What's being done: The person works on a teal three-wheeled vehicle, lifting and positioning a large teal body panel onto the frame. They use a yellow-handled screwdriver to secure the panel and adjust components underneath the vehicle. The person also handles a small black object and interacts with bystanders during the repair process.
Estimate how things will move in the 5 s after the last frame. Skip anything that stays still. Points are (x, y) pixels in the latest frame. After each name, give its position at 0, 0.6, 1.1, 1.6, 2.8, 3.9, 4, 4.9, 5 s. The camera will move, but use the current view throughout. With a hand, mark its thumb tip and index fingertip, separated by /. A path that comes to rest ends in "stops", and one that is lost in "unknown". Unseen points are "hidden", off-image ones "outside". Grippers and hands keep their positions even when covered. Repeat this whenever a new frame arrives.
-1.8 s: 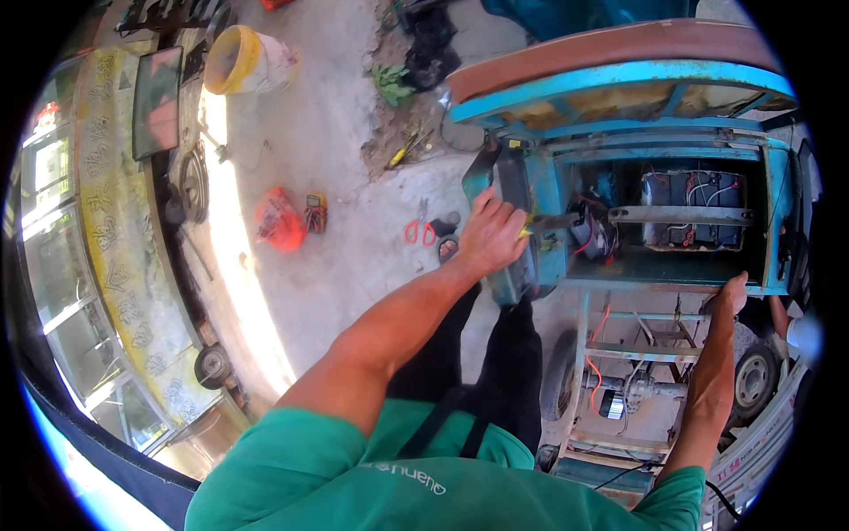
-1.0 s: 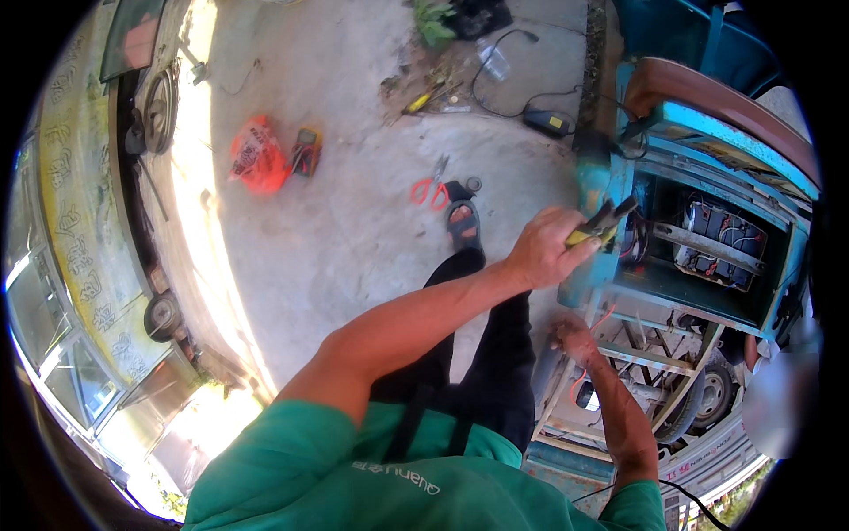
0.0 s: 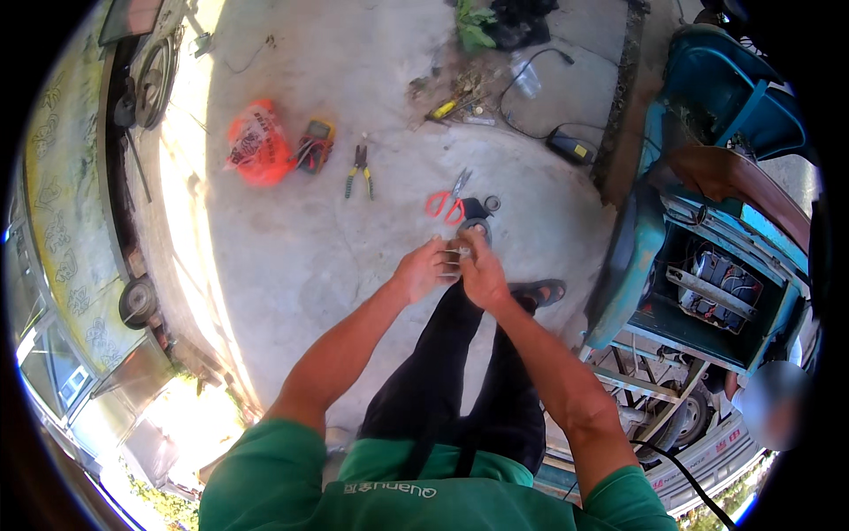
left hand: (437, 237)/(457, 248) (328, 183)/(334, 180) (363, 293)/(366, 286) (365, 264)/(366, 256) (478, 280)/(475, 274) (449, 319)/(452, 302) (437, 344)/(440, 326) (498, 306)/(495, 288) (519, 312)/(508, 286)
right hand: (468, 257)/(462, 235) (455, 271)/(456, 245) (508, 287)/(509, 273) (534, 363)/(535, 348) (476, 491)/(483, 480) (452, 516)/(458, 505) (450, 515)/(455, 504) outside/(381, 527) outside

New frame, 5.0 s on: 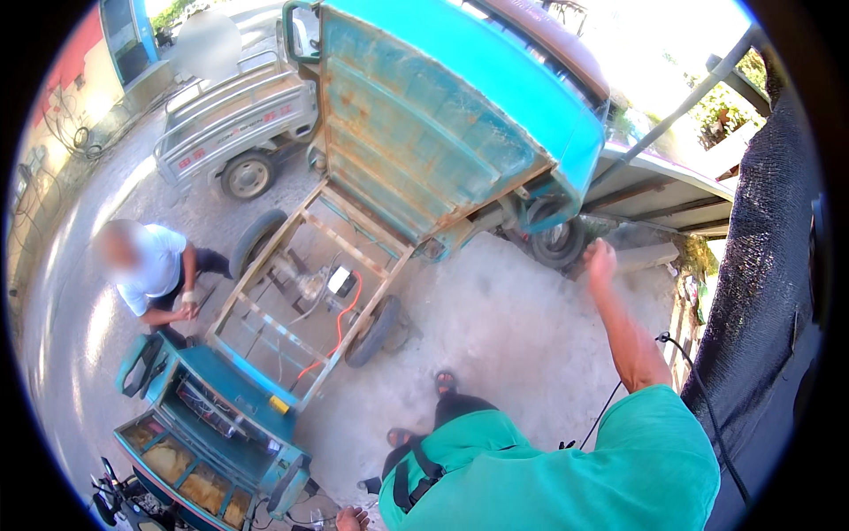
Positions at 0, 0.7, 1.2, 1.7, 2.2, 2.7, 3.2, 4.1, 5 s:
teal cargo bed with brown backrest: (444, 119) (425, 116) (422, 109) (424, 113) (407, 149) (393, 137) (395, 138) (396, 143) hidden
thin metal tie wire: hidden hidden hidden hidden (605, 125) (620, 133) (628, 154) (632, 159) (639, 162)
left hand: (344, 505)/(350, 505) (367, 483)/(376, 482) (381, 333)/(376, 329) (552, 92)/(548, 85) (558, 87)/(551, 78) stops
right hand: (599, 239)/(595, 239) (578, 112)/(582, 107) (583, 119)/(585, 113) (585, 123)/(587, 115) (612, 147)/(603, 145) (613, 135)/(606, 132) (628, 171)/(623, 169) (644, 159)/(642, 161) (640, 169)/(639, 167)

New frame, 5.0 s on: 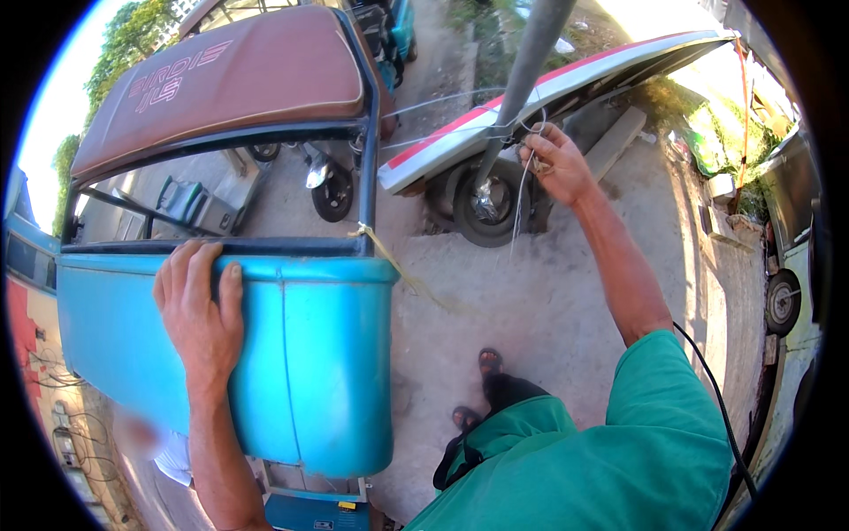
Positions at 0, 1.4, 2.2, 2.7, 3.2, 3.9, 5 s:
thin metal tie wire: (524, 137) (512, 142) (528, 137) (542, 125) (542, 133) (534, 128) (543, 122)
right hand: (535, 137)/(533, 132) (528, 135)/(526, 133) (534, 145)/(539, 134) (555, 121)/(554, 145) (555, 133)/(542, 161) (534, 128)/(542, 160) (608, 204)/(607, 202)

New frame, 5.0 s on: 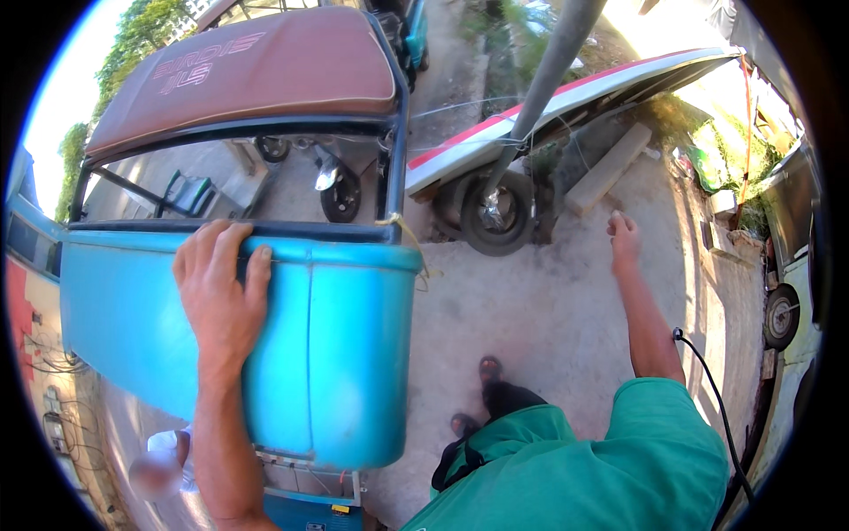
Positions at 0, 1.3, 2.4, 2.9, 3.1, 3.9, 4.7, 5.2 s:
teal cargo bed with brown backrest: (259, 292) (245, 298) (186, 293) (180, 311) (174, 316) (204, 307) (196, 323) (185, 315)
thin metal tie wire: (550, 133) (548, 155) (503, 124) (504, 167) (507, 159) hidden hidden hidden
left hand: (257, 251)/(243, 227) (257, 252)/(246, 230) (265, 254)/(244, 235) (277, 251)/(252, 235) (278, 249)/(252, 234) (296, 228)/(273, 211) (270, 245)/(249, 232) (261, 259)/(240, 243)
right hand: (611, 212)/(609, 211) (570, 150)/(558, 148) (488, 144)/(484, 143) (511, 189)/(510, 179) (518, 177)/(512, 173) (630, 305)/(628, 312) (506, 190)/(496, 191) (405, 59)/(415, 70)

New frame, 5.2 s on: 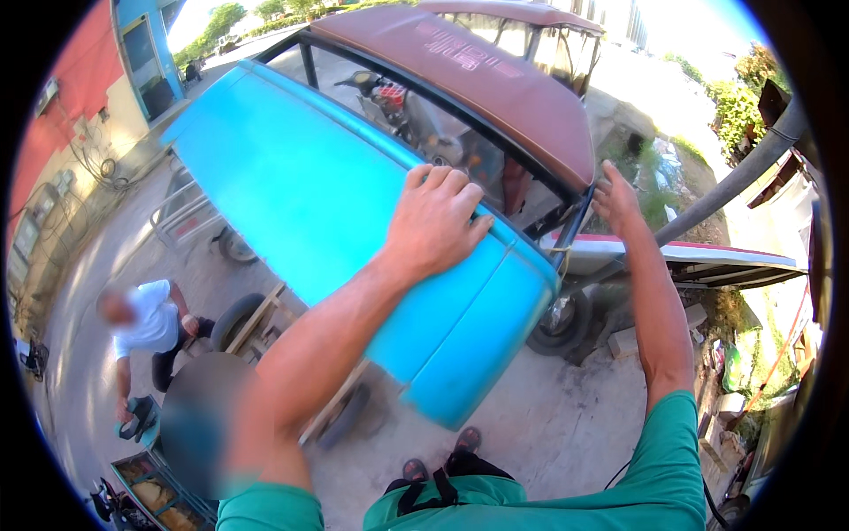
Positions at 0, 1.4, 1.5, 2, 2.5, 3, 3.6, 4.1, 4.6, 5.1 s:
teal cargo bed with brown backrest: (371, 206) (372, 263) (360, 278) (339, 270) (301, 292) (284, 324) (289, 316) (272, 371) (225, 451) (221, 461)
left hand: (483, 218)/(473, 195) (461, 253)/(455, 216) (457, 264)/(448, 226) (429, 296)/(408, 261) (368, 356)/(347, 321) (339, 389)/(316, 359) (419, 459)/(356, 416) (498, 446)/(413, 397) (354, 530)/(345, 495) outside/(317, 511)
right hand: (605, 163)/(598, 172) (589, 143)/(566, 153) (590, 140)/(570, 151) (595, 139)/(576, 147) (578, 77)/(557, 95) (576, 88)/(556, 92) (578, 95)/(558, 90) (599, 88)/(571, 81) (561, 149)/(513, 120) (513, 176)/(473, 194)

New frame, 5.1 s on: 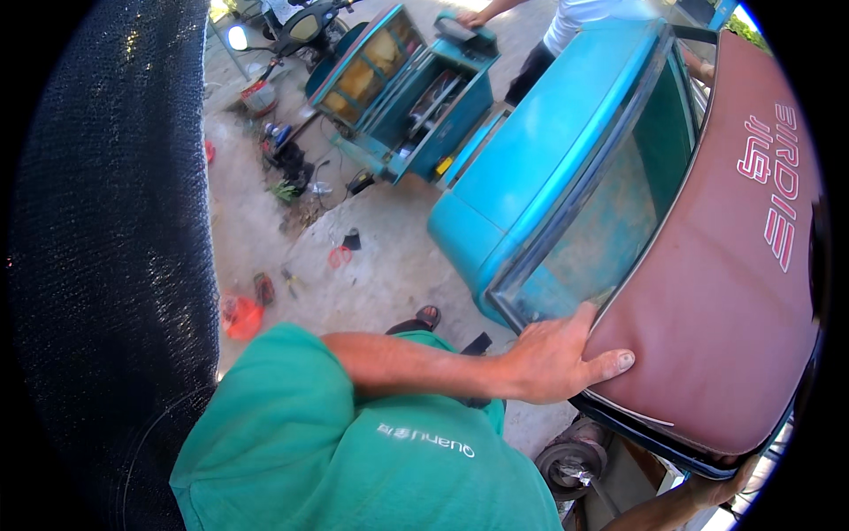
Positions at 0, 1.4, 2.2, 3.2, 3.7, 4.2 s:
teal cargo bed with brown backrest: (604, 212) (531, 101) (557, 130) (517, 83) (568, 102) (603, 120)
left hand: (628, 357)/(591, 329) (292, 118)/(323, 136) (373, 150)/(395, 168) (352, 196)/(368, 198) (345, 217)/(354, 225) (318, 267)/(324, 279)
right hand: (750, 459)/(750, 439) (117, 130)/(167, 100) (278, 132)/(306, 116) (283, 127)/(308, 132) (414, 129)/(431, 148) (684, 252)/(672, 259)

